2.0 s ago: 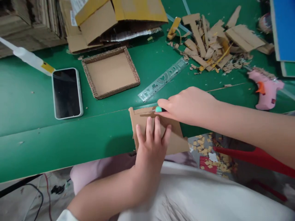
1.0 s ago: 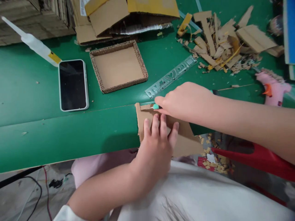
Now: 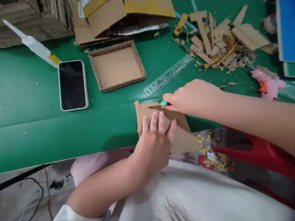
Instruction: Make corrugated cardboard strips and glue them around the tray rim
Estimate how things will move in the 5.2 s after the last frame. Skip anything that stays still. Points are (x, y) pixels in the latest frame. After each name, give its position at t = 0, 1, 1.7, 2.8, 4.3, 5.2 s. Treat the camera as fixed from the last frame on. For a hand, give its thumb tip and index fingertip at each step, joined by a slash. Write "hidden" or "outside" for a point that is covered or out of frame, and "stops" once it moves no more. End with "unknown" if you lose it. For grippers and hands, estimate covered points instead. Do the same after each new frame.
black and teal utility knife: (165, 103) (199, 101) (209, 102) (172, 100) (204, 97) (174, 102)
left hand: (166, 145)/(174, 121) (165, 147)/(174, 121) (163, 148)/(173, 122) (161, 149)/(169, 121) (160, 150)/(169, 122) (162, 149)/(169, 120)
right hand: (167, 105)/(173, 101) (198, 104)/(204, 99) (207, 104)/(214, 102) (157, 105)/(160, 102) (196, 103)/(204, 97) (156, 106)/(159, 103)

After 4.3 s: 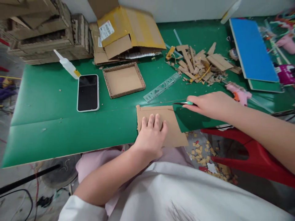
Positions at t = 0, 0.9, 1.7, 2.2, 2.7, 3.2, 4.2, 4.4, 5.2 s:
black and teal utility knife: (191, 103) (168, 106) (204, 107) (188, 105) (167, 107) (171, 105) (207, 105) (181, 104) (168, 105)
left hand: (158, 146)/(164, 123) (160, 145)/(165, 121) (157, 143)/(164, 121) (157, 142)/(164, 124) (157, 137)/(163, 123) (156, 138)/(163, 123) (157, 139)/(164, 123) stops
right hand: (184, 107)/(192, 104) (154, 109)/(156, 107) (186, 110)/(191, 107) (173, 109)/(178, 104) (152, 111)/(155, 107) (156, 110)/(159, 107) (184, 109)/(190, 106) (166, 109)/(167, 104) (153, 112)/(151, 110)

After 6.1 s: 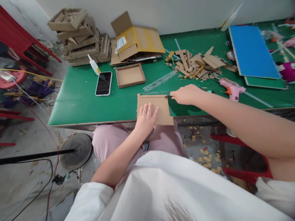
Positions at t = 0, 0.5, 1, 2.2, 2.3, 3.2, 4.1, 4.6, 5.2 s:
black and teal utility knife: (187, 95) (189, 97) (161, 93) (190, 96) (192, 96) (174, 93) (174, 93) (172, 101) (164, 105)
flat brown cardboard sheet: (154, 110) (153, 110) (155, 111) (154, 110) (154, 110) (137, 95) (138, 101) (132, 96) (139, 83)
narrow corrugated cardboard strip: hidden hidden hidden hidden hidden (159, 84) (162, 89) (153, 83) (162, 78)
left hand: (152, 121)/(157, 108) (152, 119)/(157, 108) (152, 120)/(157, 107) (151, 121)/(157, 107) (150, 120)/(157, 107) (130, 100)/(129, 97) (130, 104)/(129, 100) (126, 98)/(125, 96) (153, 103)/(144, 96)
right hand: (172, 97)/(173, 97) (179, 99)/(179, 99) (149, 97)/(151, 96) (176, 99)/(178, 98) (178, 99)/(181, 99) (158, 91)/(163, 88) (159, 87)/(165, 84) (156, 99)/(160, 95) (151, 100)/(158, 101)

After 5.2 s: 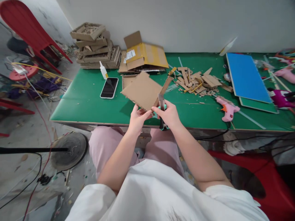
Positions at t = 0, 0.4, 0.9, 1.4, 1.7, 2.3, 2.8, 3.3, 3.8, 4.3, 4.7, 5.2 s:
black and teal utility knife: (163, 114) (162, 114) (161, 115) (163, 114) (171, 117) (179, 120) (181, 119) (182, 119) (181, 120) (181, 120) (187, 120) (184, 114)
flat brown cardboard sheet: (142, 91) (142, 84) (141, 83) (143, 81) (144, 96) (145, 107) stops
narrow corrugated cardboard strip: (164, 90) (166, 93) (165, 90) (172, 95) (165, 94) (161, 106) stops
left hand: (153, 111)/(146, 103) (152, 112)/(144, 106) (153, 109)/(145, 105) (154, 109)/(146, 104) (157, 113)/(152, 113) (157, 125)/(156, 128) (156, 126)/(159, 122) (157, 127)/(159, 120) (157, 126)/(160, 120) (157, 126)/(160, 120) (157, 126)/(160, 120) (160, 126)/(160, 120)
right hand: (152, 108)/(158, 109) (152, 108)/(157, 109) (151, 109)/(155, 108) (153, 108)/(157, 110) (158, 110)/(162, 109) (166, 119)/(170, 119) (165, 120)/(168, 119) (165, 119)/(169, 119) (164, 120)/(168, 120) (164, 119)/(167, 120) (170, 120)/(173, 121) (173, 115)/(174, 113)

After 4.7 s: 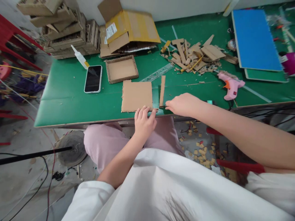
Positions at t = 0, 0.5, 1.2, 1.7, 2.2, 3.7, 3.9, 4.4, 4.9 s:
black and teal utility knife: (185, 106) (182, 99) (215, 70) (196, 80) (188, 97) (180, 109) (180, 109) (175, 118) (193, 110)
flat brown cardboard sheet: (137, 96) (137, 97) (149, 86) (161, 74) stops
narrow corrugated cardboard strip: (162, 91) (162, 91) (200, 74) (179, 72) (167, 91) (156, 107) (155, 106) (149, 106) (142, 103)
left hand: (152, 117)/(155, 110) (155, 116)/(155, 109) (167, 104)/(169, 106) (176, 83)/(177, 71) (161, 95)/(161, 92) (162, 109)/(162, 104) (161, 107)/(161, 101) (166, 104)/(162, 105) (152, 98)/(153, 105)
right hand: (166, 109)/(169, 108) (169, 102)/(170, 99) (198, 66)/(203, 63) (184, 69)/(191, 67) (176, 86)/(178, 84) (175, 100)/(173, 112) (177, 96)/(174, 109) (169, 102)/(165, 115) (186, 97)/(185, 100)

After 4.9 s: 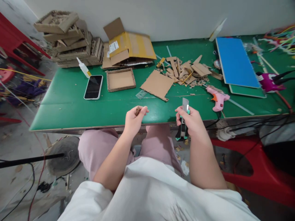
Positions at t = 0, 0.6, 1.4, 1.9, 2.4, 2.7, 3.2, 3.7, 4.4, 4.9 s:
black and teal utility knife: (184, 119) (155, 126) (167, 125) (168, 126) (168, 125) (168, 125) (168, 125) (168, 124) (169, 123) hidden
narrow corrugated cardboard strip: (138, 111) (140, 112) (158, 110) (164, 110) (163, 110) (163, 110) (162, 110) (164, 109) (165, 109) hidden
left hand: (147, 107)/(148, 113) (114, 89)/(118, 85) (100, 93)/(85, 85) (98, 105)/(91, 96) (96, 104)/(88, 94) (95, 103)/(89, 96) (100, 101)/(94, 92) (92, 91)/(84, 83) (88, 88)/(91, 82) (94, 91)/(93, 83)
right hand: (177, 107)/(177, 110) (144, 118)/(147, 119) (160, 115)/(164, 115) (162, 115)/(168, 117) (162, 115)/(167, 117) (163, 115)/(168, 117) (162, 115)/(168, 117) (162, 114)/(169, 116) (164, 114)/(170, 116) unknown

